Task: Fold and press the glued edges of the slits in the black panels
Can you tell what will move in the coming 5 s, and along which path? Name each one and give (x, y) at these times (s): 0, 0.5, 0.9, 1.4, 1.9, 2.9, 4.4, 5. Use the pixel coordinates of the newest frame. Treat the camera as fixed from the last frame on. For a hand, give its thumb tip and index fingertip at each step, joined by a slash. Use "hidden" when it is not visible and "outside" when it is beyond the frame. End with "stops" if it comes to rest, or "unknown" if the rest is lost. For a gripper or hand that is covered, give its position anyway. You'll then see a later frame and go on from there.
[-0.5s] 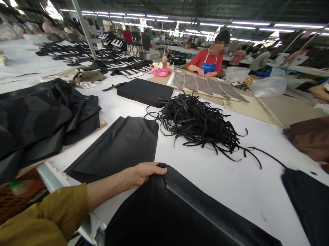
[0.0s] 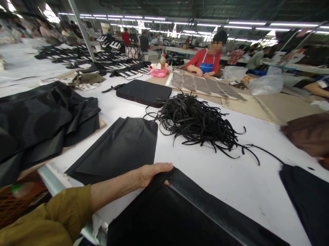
black panel with slit: (175, 222) (175, 231) (178, 233) outside (189, 241) (192, 237) (180, 197) (187, 239)
left hand: (172, 164)/(172, 179) (159, 160)/(160, 154) (143, 204)/(166, 187) (150, 185)/(165, 183) (147, 183)/(163, 181) (148, 184)/(162, 182) (148, 158)/(152, 160) (176, 156)/(179, 158)

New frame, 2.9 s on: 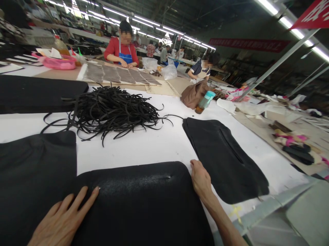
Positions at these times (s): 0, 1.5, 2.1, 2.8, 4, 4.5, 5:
black panel with slit: (138, 212) (120, 190) (132, 220) stops
thin black strip: hidden hidden (112, 144) (110, 146) (139, 190) (139, 184) (143, 187)
left hand: (69, 212)/(96, 192) (53, 184)/(69, 181) (100, 156)/(107, 155) (76, 153)/(75, 163) (88, 197)/(85, 203) (88, 192)/(96, 185) (92, 195)/(89, 201)
right hand: (196, 165)/(192, 165) (158, 158)/(158, 161) (119, 142)/(117, 145) (138, 139)/(137, 145) (173, 181)/(178, 192) (172, 178)/(175, 185) (177, 181)/(180, 184)

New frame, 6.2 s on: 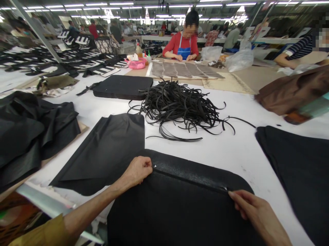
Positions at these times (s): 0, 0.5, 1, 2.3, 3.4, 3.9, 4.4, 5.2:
left hand: (149, 170)/(150, 172) (150, 170)/(150, 171) (150, 167)/(149, 170) (154, 182)/(174, 175) (164, 189)/(177, 177) (147, 186)/(159, 173) (152, 139)/(155, 141) (157, 149)/(158, 149)
right hand: (229, 191)/(233, 205) (228, 190)/(233, 204) (231, 191)/(234, 203) (232, 192)/(238, 200) (213, 200)/(202, 183) (238, 206)/(233, 197) (206, 181)/(205, 186) (208, 145)/(201, 146)

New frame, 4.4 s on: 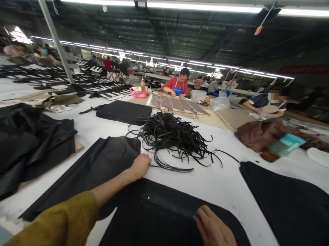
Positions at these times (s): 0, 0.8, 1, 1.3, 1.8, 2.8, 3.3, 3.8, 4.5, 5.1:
thin black strip: (170, 169) (172, 174) (176, 181) (182, 210) (187, 212) (184, 208) (184, 207) (184, 206) (187, 208) (187, 209)
left hand: (149, 165)/(151, 168) (153, 177)/(154, 177) (154, 181)/(155, 179) (155, 195)/(155, 195) (154, 198)/(149, 201) (149, 190)/(148, 194) (149, 190)/(148, 194) (149, 190)/(148, 193) (145, 205)/(159, 197) (143, 207)/(162, 201)
right hand: (199, 217)/(198, 223) (200, 176)/(194, 177) (201, 190)/(196, 188) (213, 226)/(213, 238) (223, 228)/(224, 239) (219, 218)/(225, 233) (218, 218)/(225, 233) (219, 218)/(226, 232) (220, 219)/(224, 229) (220, 220)/(223, 228)

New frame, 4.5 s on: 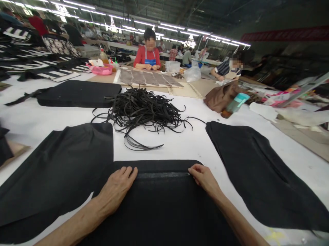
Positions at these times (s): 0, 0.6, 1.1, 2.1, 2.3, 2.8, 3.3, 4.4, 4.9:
left hand: (123, 181)/(137, 170) (121, 183)/(140, 172) (121, 182)/(141, 172) (116, 186)/(140, 170) (121, 188)/(140, 171) (115, 182)/(135, 170) (136, 191)/(149, 171) (102, 179)/(114, 172) (161, 219)/(167, 198)
right hand: (189, 169)/(192, 174) (189, 169)/(191, 174) (190, 170)/(191, 175) (191, 169)/(194, 173) (198, 169)/(196, 169) (162, 181)/(154, 172) (161, 181)/(154, 171) (208, 176)/(206, 175) (159, 169)/(159, 164)

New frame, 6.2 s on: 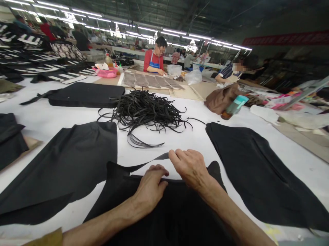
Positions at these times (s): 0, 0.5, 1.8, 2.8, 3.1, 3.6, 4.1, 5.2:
black panel with slit: (162, 208) (161, 202) (154, 202) (150, 205) (150, 204) (150, 204) (150, 206) (153, 204)
left hand: (163, 184)/(170, 177) (179, 182)/(181, 182) (136, 177)/(140, 178) (144, 175)/(147, 179) (144, 177)/(145, 182) (138, 192)/(147, 184) (130, 189)/(138, 185) (123, 187)/(133, 181)
right hand: (176, 156)/(173, 157) (172, 152)/(173, 151) (182, 177)/(174, 170) (157, 176)/(154, 178) (157, 177)/(155, 180) (156, 184)/(150, 181) (172, 187)/(165, 182) (202, 188)/(190, 178)

